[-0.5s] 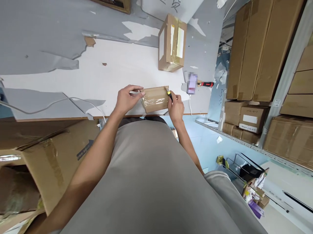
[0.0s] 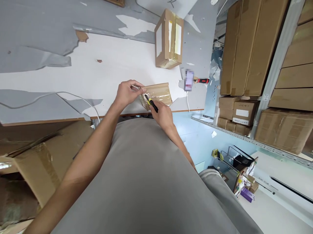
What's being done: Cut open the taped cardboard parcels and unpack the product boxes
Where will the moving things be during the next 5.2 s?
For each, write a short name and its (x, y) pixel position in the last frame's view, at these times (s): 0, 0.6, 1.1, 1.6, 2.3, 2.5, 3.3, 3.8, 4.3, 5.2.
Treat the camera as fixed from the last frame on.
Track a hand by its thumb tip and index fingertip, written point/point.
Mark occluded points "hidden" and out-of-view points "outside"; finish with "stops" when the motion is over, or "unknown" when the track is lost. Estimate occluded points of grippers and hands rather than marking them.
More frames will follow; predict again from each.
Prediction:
small taped cardboard parcel: (157, 96) (157, 97) (156, 98) (159, 98) (155, 95) (154, 96) (156, 99) (155, 100) (155, 98) (146, 99)
yellow and black utility knife: (152, 103) (147, 105) (151, 119) (175, 108) (170, 97) (168, 94) (173, 107) (171, 99) stops
left hand: (147, 90)/(143, 88) (145, 91)/(144, 89) (144, 91)/(143, 88) (155, 94)/(156, 87) (170, 99)/(168, 94) (169, 99)/(168, 93) (167, 103)/(167, 98) (168, 103)/(167, 98) (167, 103)/(167, 97) (147, 105)/(147, 95)
right hand: (151, 105)/(149, 104) (149, 109)/(148, 108) (152, 121)/(152, 121) (175, 109)/(172, 105) (171, 99)/(168, 96) (170, 97)/(168, 95) (176, 112)/(172, 113) (174, 103)/(171, 101) (173, 103)/(170, 101) (171, 96)/(168, 99)

